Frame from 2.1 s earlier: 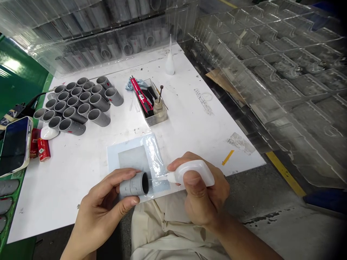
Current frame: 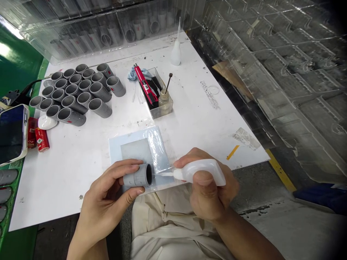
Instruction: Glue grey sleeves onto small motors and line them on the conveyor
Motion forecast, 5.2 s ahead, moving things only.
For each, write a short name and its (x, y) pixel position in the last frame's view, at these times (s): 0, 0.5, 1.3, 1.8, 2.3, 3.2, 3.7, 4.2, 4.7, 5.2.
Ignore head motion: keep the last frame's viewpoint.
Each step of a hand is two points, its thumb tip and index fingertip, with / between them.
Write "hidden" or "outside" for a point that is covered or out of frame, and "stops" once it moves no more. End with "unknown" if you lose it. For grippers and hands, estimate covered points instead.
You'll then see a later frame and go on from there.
white glue bottle: (200, 173) (208, 163) (198, 157) (195, 159) (206, 161) (195, 153) (196, 155) (204, 155) (197, 152) (195, 152)
left hand: (139, 186)/(137, 169) (140, 187)/(136, 165) (136, 185)/(135, 172) (135, 186)/(134, 174) (136, 184)/(133, 162) (135, 186)/(133, 165) (135, 186)/(133, 164) (137, 188)/(132, 169) (135, 188)/(131, 189) (136, 188)/(132, 192)
right hand: (191, 171)/(179, 171) (216, 158)/(186, 163) (199, 151)/(180, 155) (196, 152)/(178, 160) (214, 155)/(186, 159) (198, 141)/(175, 154) (196, 145)/(178, 159) (214, 142)/(186, 156) (202, 139)/(177, 152) (200, 140)/(176, 151)

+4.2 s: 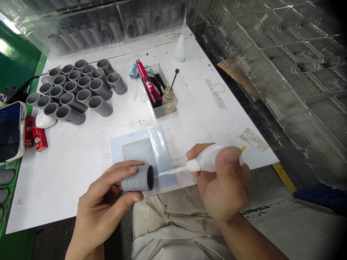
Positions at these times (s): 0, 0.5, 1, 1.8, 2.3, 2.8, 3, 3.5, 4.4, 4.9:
white glue bottle: (215, 158) (206, 155) (204, 155) (201, 159) (217, 159) (201, 163) (196, 163) (195, 161) (200, 162) (199, 159)
left hand: (139, 191)/(134, 171) (137, 191)/(133, 193) (138, 191)/(134, 196) (137, 190)/(134, 195) (140, 192)/(135, 170) (134, 185)/(128, 190) (134, 185)/(127, 191) (134, 185)/(127, 191) (137, 187)/(126, 187) (137, 186)/(126, 186)
right hand: (226, 144)/(194, 159) (213, 141)/(183, 155) (209, 142)/(182, 153) (202, 147)/(180, 161) (232, 145)/(194, 158) (203, 152)/(181, 168) (194, 153)/(177, 169) (191, 153)/(176, 168) (200, 152)/(179, 166) (200, 146)/(177, 161)

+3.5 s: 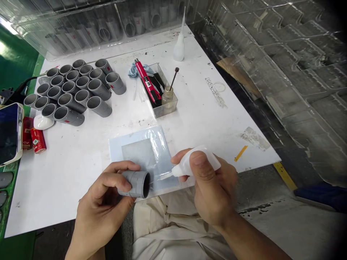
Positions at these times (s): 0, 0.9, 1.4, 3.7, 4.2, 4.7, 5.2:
grey sleeve with red mark: (135, 184) (134, 182) (134, 182) hidden hidden (138, 177) (136, 177)
white glue bottle: (196, 162) (201, 162) (200, 160) (195, 90) stops
small metal motor: hidden hidden hidden outside (256, 118) (207, 139) (162, 166)
right hand: (192, 153)/(176, 169) (202, 152)/(180, 167) (201, 147)/(178, 162) outside (264, 118)/(255, 109) (211, 140)/(206, 132) (168, 169)/(163, 159)

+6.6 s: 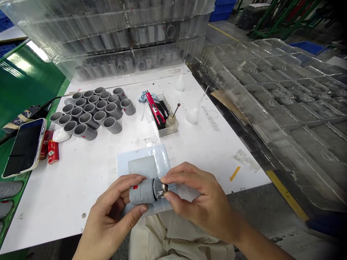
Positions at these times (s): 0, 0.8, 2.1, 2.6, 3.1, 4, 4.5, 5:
grey sleeve with red mark: (143, 192) (143, 193) (140, 193) (134, 187) (134, 185) (139, 187) (145, 195) (145, 195)
small metal motor: (159, 188) (158, 191) (147, 188) (140, 184) (138, 183) (141, 184) hidden hidden
thin applicator rod: (176, 110) (176, 110) (176, 110) (178, 107) (138, 174) (186, 144) (170, 109) (162, 183)
left hand: (143, 201)/(142, 181) (144, 200)/(141, 182) (150, 193)/(142, 173) (146, 189)/(138, 174) (144, 188)/(137, 171) (146, 193)/(139, 173) (153, 198)/(150, 180) (151, 200)/(148, 177)
right hand: (167, 193)/(161, 183) (165, 198)/(158, 186) (176, 119)/(181, 113) (175, 106)/(178, 107) (144, 166)/(137, 168) (189, 123)/(189, 123) (172, 108)/(173, 110) (163, 175)/(163, 177)

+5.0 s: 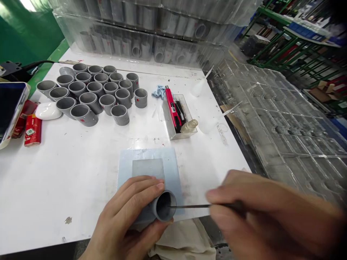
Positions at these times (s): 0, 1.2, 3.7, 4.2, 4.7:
thin applicator rod: (202, 207) (262, 128) hidden hidden (201, 115)
left hand: (162, 213)/(167, 188) (159, 207)/(165, 181) unknown
right hand: (202, 196)/(207, 201) (276, 125)/(273, 121) unknown

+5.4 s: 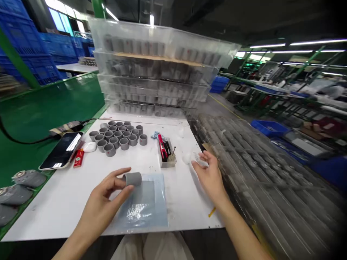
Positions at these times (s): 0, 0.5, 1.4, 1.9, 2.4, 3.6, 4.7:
white glue bottle: (189, 157) (191, 170) (186, 186) (185, 191) (179, 195) (181, 192) (183, 213)
grey sleeve with red mark: (132, 179) (139, 189) (137, 189) (141, 191) (143, 194) (142, 193) (146, 198)
left hand: (131, 183)/(126, 188) (138, 202)/(139, 186) (137, 197)/(134, 185) (137, 193)/(136, 189) (137, 188)/(140, 194) (137, 189)/(140, 194) (141, 194)/(141, 198)
right hand: (193, 161)/(201, 152) (190, 172)/(196, 157) (181, 182)/(174, 181) (184, 190)/(171, 185) (172, 194)/(164, 189) (180, 191)/(168, 188) (184, 212)/(173, 201)

